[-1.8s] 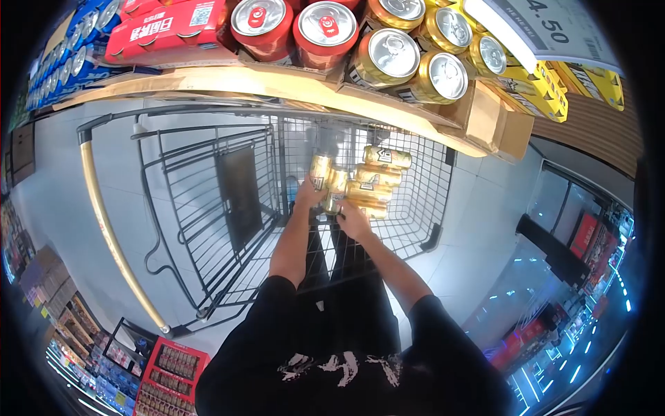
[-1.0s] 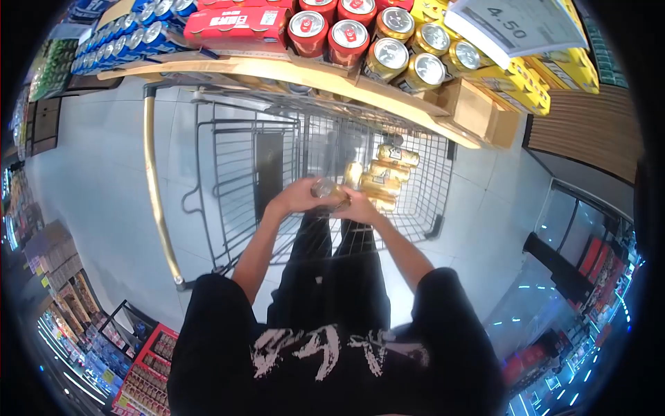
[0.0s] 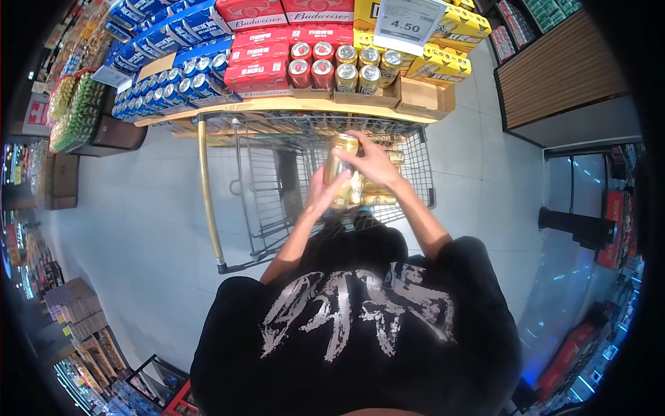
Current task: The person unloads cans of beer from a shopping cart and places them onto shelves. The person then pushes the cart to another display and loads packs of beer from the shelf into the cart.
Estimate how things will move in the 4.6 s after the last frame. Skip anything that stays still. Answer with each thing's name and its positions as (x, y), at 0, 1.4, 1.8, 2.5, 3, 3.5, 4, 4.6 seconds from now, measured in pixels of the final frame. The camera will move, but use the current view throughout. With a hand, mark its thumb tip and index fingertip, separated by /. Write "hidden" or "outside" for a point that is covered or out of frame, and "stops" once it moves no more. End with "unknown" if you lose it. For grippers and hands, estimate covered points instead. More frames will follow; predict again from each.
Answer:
gold beer can: (341, 159) (409, 97) (400, 67) (391, 81) stops
left hand: (344, 172)/(339, 162) (399, 115)/(391, 77) (405, 76)/(408, 52) (394, 87)/(398, 71) (360, 197)/(355, 188) (360, 199)/(345, 193) (342, 201)/(333, 191) (355, 197)/(346, 168)
right hand: (339, 151)/(351, 140) (404, 107)/(417, 79) (398, 76)/(408, 53) (390, 90)/(403, 66) (387, 211)/(387, 202) (381, 208)/(382, 199) (377, 194)/(383, 188) (370, 198)/(372, 171)

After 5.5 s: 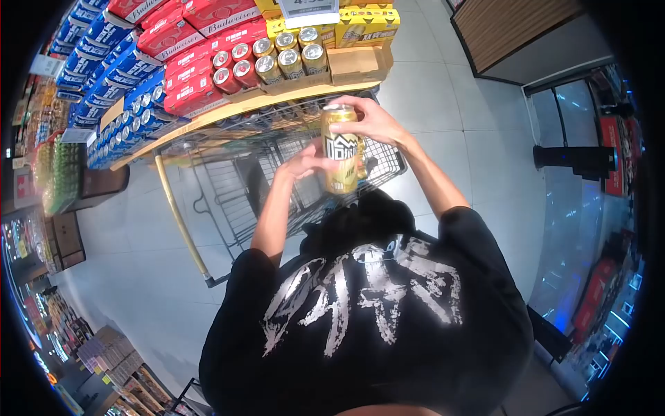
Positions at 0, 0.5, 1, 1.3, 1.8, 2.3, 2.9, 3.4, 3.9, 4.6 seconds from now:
gold beer can: (341, 149) (367, 57) (337, 29) (331, 38) stops
gold beer can: (347, 132) (347, 132) (347, 132) (347, 132) (347, 132) (347, 132) (344, 135) (338, 125) (326, 130) (366, 97)
left hand: (335, 167)/(351, 144) (358, 78)/(347, 71) (341, 62)/(332, 52) (341, 68)/(343, 62) (353, 92)/(360, 78) (334, 155)/(334, 147) (336, 139)/(329, 140) (330, 128)/(319, 125) (338, 133)/(329, 127) (375, 99)/(370, 92)
right hand: (332, 129)/(326, 111) (362, 43)/(373, 30) (331, 31)/(337, 11) (330, 44)/(333, 25) (329, 43)/(334, 22) (361, 135)/(359, 122) (354, 122)/(363, 122) (354, 117)/(355, 119) (345, 131)/(344, 124) (360, 75)/(361, 80)

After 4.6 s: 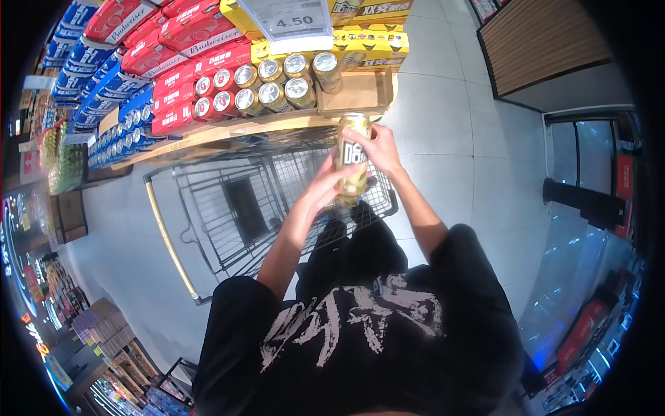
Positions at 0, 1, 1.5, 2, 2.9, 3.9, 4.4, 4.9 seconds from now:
gold beer can: (352, 156) (358, 62) (354, 61) stops
gold beer can: (341, 173) (341, 173) (341, 173) (341, 173) (342, 175) (336, 179) (343, 178) (398, 88)
left hand: (359, 166)/(359, 148) (343, 67)/(342, 64) (354, 78)/(353, 64) (328, 182)/(330, 177) (334, 185)/(327, 172) (346, 196)/(339, 179) (351, 201)/(329, 173) (366, 122)/(356, 100)
right hand: (346, 133)/(349, 132) (346, 71)/(365, 50) (349, 75)/(367, 55) (357, 182)/(355, 169) (347, 184)/(355, 169) (342, 206)/(338, 191) (335, 183)/(345, 155) (386, 96)/(402, 64)

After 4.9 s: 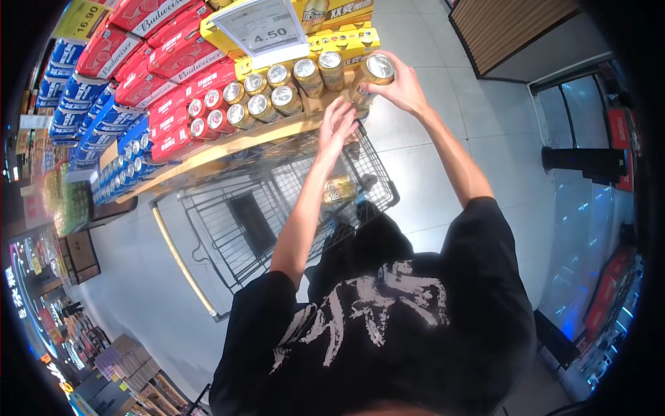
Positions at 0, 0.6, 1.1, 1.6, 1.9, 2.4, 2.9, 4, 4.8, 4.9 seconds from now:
gold beer can: (374, 78) (355, 62) stops
gold beer can: (338, 184) (338, 184) (338, 184) (338, 184) (328, 181) (325, 184) (319, 182) (315, 199) (316, 101) (313, 89)
left hand: (351, 116)/(339, 97) (337, 82)/(334, 70) (315, 140)/(316, 132) (331, 204)/(325, 197) (326, 194)/(317, 191) (323, 191)/(314, 191) (327, 187)/(324, 184) (332, 220)/(307, 198) (303, 121)/(295, 98) (301, 102)/(297, 81)
right hand: (364, 87)/(374, 55) (350, 72)/(354, 49) (349, 106)/(347, 92) (345, 185)/(345, 174) (344, 191)/(340, 172) (334, 192)/(340, 183) (326, 196)/(331, 189) (311, 191)/(304, 164) (302, 113)/(318, 75) (300, 99)/(315, 64)

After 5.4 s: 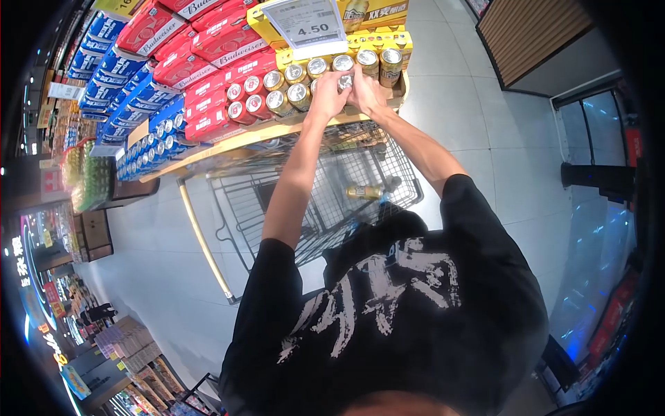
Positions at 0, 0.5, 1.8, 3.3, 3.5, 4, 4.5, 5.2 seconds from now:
gold beer can: (364, 192) (364, 192) (348, 182) (367, 153) (376, 108) (372, 74) (368, 85) (373, 89)
left hand: (349, 88)/(347, 71) (350, 117)/(346, 104) (351, 181)/(349, 181) (382, 179)/(357, 153) (374, 134)/(357, 102) (369, 112)/(370, 83) (361, 110)/(370, 81) (257, 241)/(231, 232)
right hand: (347, 90)/(357, 73) (355, 117)/(358, 99) (356, 193)/(356, 175) (353, 150)/(367, 126) (368, 112)/(381, 79) (370, 86)/(368, 58) (372, 97)/(368, 71) (376, 138)/(394, 112)

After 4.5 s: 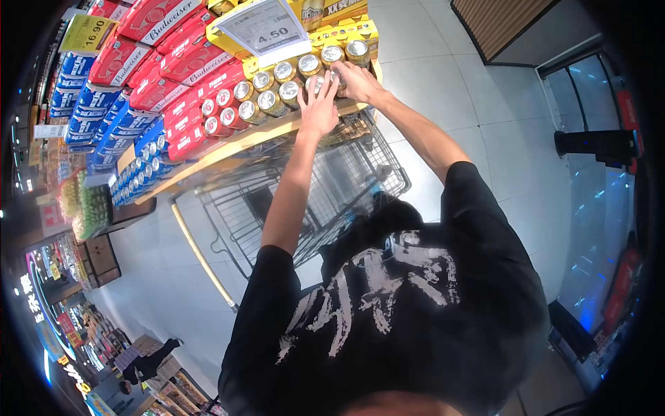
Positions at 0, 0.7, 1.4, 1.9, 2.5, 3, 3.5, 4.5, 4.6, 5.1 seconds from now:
wire shopping cart: (294, 203) (294, 203) (299, 203) (333, 210) (378, 214) (417, 218) (454, 208) (475, 91) (475, 79) (453, 53)
left hand: (332, 107)/(337, 77) (249, 250)/(223, 244) (227, 275)/(219, 279) (253, 294)/(248, 295) (314, 310)/(296, 306) (392, 321)/(370, 310) (436, 293)/(437, 286) (500, 163)/(497, 165) (503, 146)/(502, 151) (492, 110)/(490, 111)
right hand: (342, 92)/(334, 67) (351, 133)/(366, 105) (378, 219)/(382, 205) (418, 229)/(418, 217) (447, 223)/(454, 210) (450, 243)/(466, 231) (488, 191)/(498, 175) (531, 179)/(523, 169) (531, 165)/(521, 158) (508, 90)/(499, 84)

